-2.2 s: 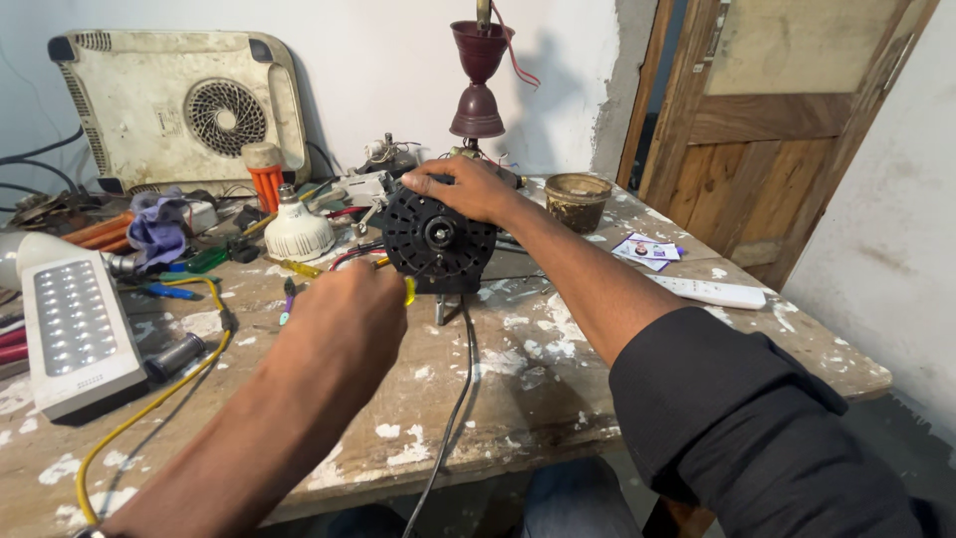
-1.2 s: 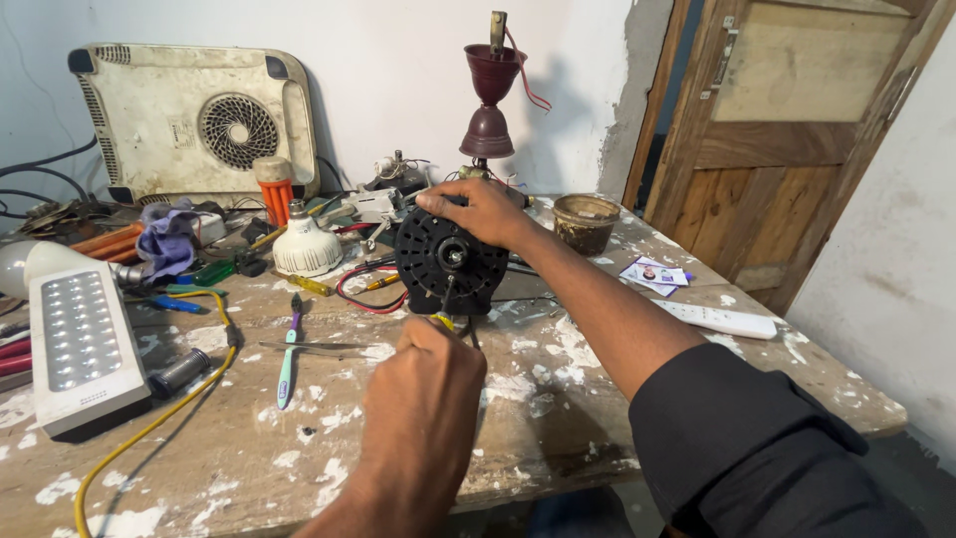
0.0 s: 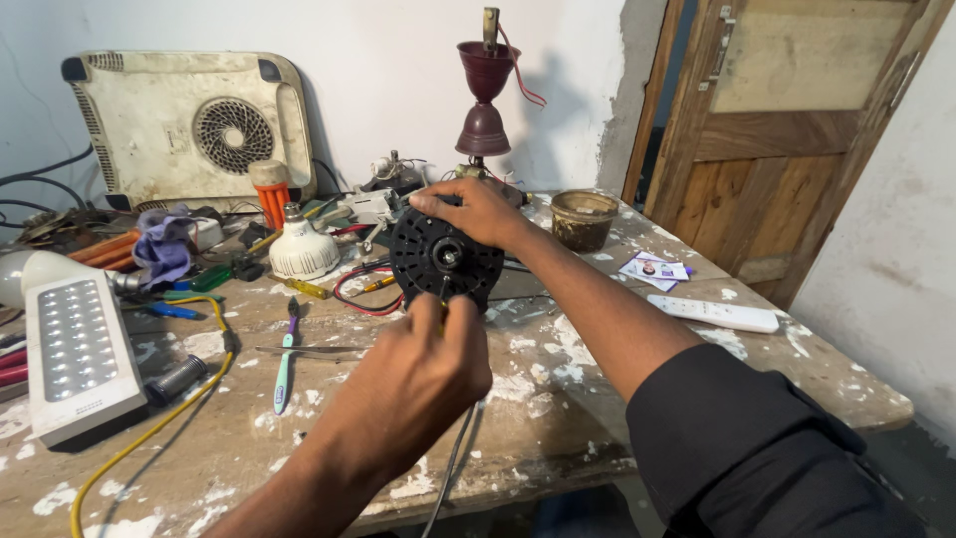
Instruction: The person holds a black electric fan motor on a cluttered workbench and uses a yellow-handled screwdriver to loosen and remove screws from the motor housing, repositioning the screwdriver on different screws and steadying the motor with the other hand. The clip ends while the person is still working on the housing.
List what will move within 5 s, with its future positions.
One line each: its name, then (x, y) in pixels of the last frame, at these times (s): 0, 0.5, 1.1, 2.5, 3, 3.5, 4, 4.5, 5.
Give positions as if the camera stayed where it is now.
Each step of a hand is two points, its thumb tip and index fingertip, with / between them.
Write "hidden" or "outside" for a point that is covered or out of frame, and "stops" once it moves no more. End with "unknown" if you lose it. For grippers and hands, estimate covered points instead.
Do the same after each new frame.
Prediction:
yellow-handled screwdriver: (444, 306) (437, 304) hidden (439, 351) (419, 352) (411, 334) (414, 329) (404, 305) (416, 317)
black electric fan motor: (448, 259) (448, 255) (470, 258) (445, 256) stops
left hand: (430, 353)/(428, 341) (442, 368)/(444, 372) (445, 289)/(442, 291) (442, 319)/(475, 356) (447, 302)/(427, 332) (439, 350)/(406, 312) (424, 373)/(416, 340) (389, 335)/(392, 317) (415, 350)/(413, 348)

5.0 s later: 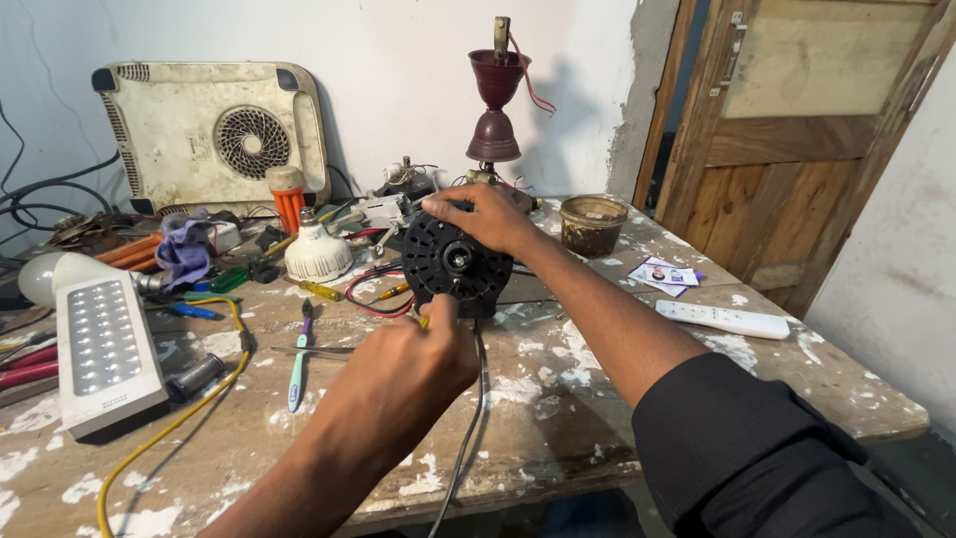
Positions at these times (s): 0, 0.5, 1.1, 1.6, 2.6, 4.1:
yellow-handled screwdriver: (426, 320) (444, 306) (411, 321) (405, 339) (423, 354) (446, 310)
left hand: (425, 352)/(423, 351) (424, 313)/(425, 313) (417, 296)/(413, 314) (413, 356)/(377, 365) (433, 374)/(409, 338) (428, 350)/(440, 325)

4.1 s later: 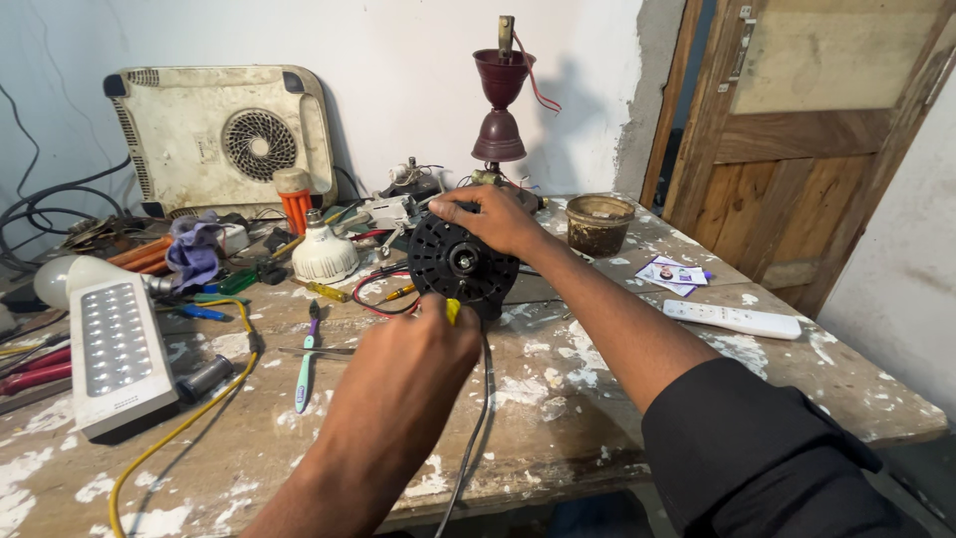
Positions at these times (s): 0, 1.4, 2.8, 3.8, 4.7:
yellow-handled screwdriver: (451, 311) (417, 319) (407, 328) (397, 352) (404, 349)
left hand: (434, 350)/(446, 326) (446, 327)/(432, 321) (415, 333)/(389, 371) (411, 349)/(394, 399) (417, 348)/(401, 398)

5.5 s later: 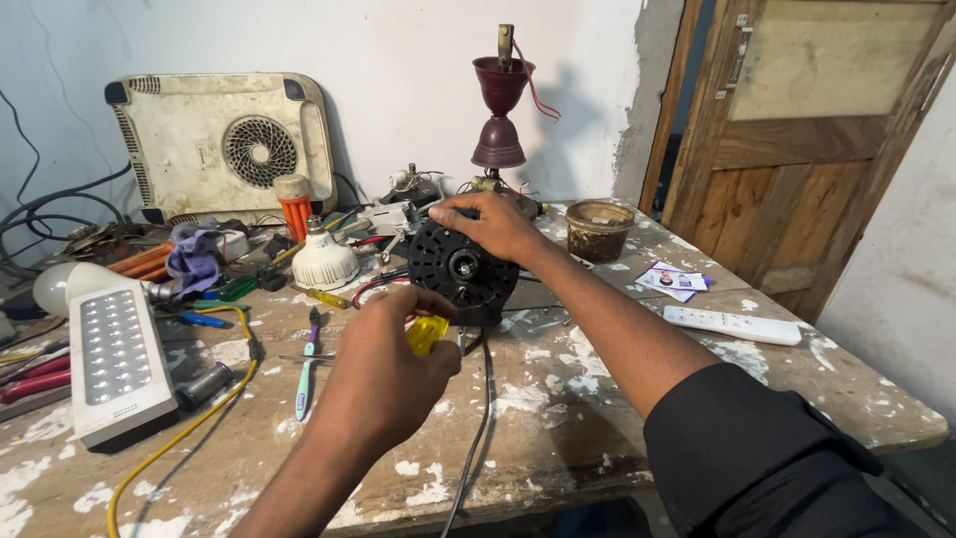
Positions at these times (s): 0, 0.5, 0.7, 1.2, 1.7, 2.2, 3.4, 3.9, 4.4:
yellow-handled screwdriver: (426, 332) (426, 319) (426, 313) (427, 301) (419, 311) (434, 326) (435, 315) (423, 306) (424, 317)
left hand: (451, 347)/(448, 315) (425, 318)/(425, 303) (415, 333)/(420, 311) (420, 304)/(418, 291) (441, 308)/(422, 306) (463, 345)/(461, 309) (409, 354)/(404, 343) (420, 264)/(416, 282) (454, 323)/(447, 319)

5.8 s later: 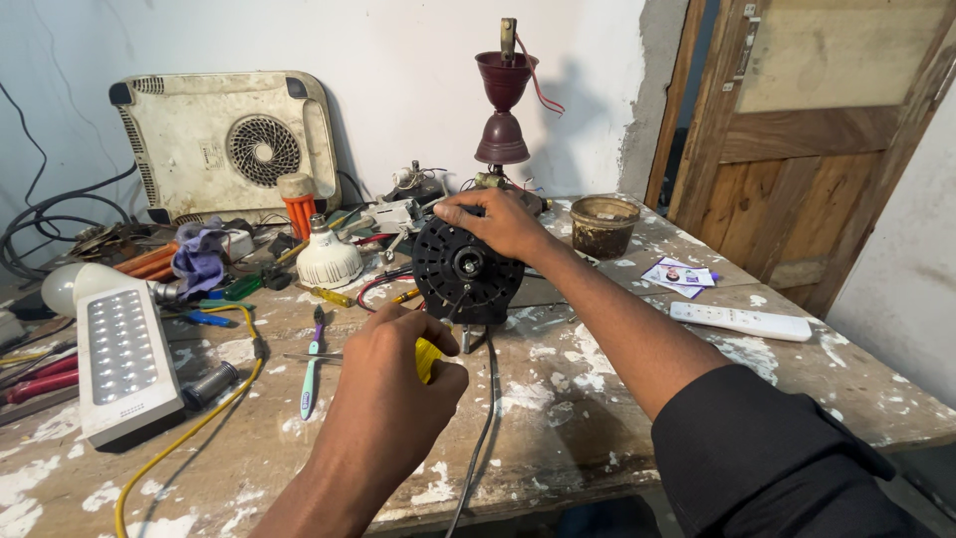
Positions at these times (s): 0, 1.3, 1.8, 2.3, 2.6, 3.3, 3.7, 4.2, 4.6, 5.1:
yellow-handled screwdriver: (426, 354) (451, 348) (444, 309) (444, 315) (445, 319) (446, 328) (438, 326) (436, 308) (444, 321) (449, 302)
left hand: (450, 367)/(443, 344) (482, 387)/(484, 344) (415, 337)/(441, 315) (444, 347)/(446, 332) (438, 326)/(430, 335) (477, 304)/(453, 314) (456, 345)/(427, 325) (432, 365)/(442, 324) (434, 362)/(437, 323) (476, 320)/(457, 303)

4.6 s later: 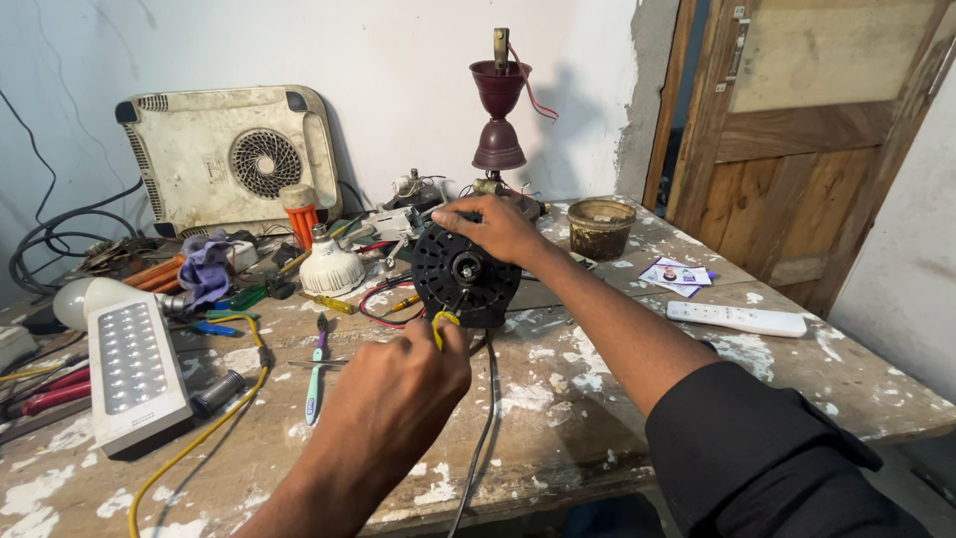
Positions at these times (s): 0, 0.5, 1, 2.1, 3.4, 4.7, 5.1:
yellow-handled screwdriver: (444, 326) (448, 308) (429, 297) (439, 309) (423, 325) (431, 308) (465, 341)
left hand: (435, 367)/(437, 328) (474, 324)/(456, 308) (425, 311)/(403, 301) (439, 330)/(421, 291) (432, 347)/(443, 304) (424, 320)/(399, 338) (451, 326)/(468, 331)

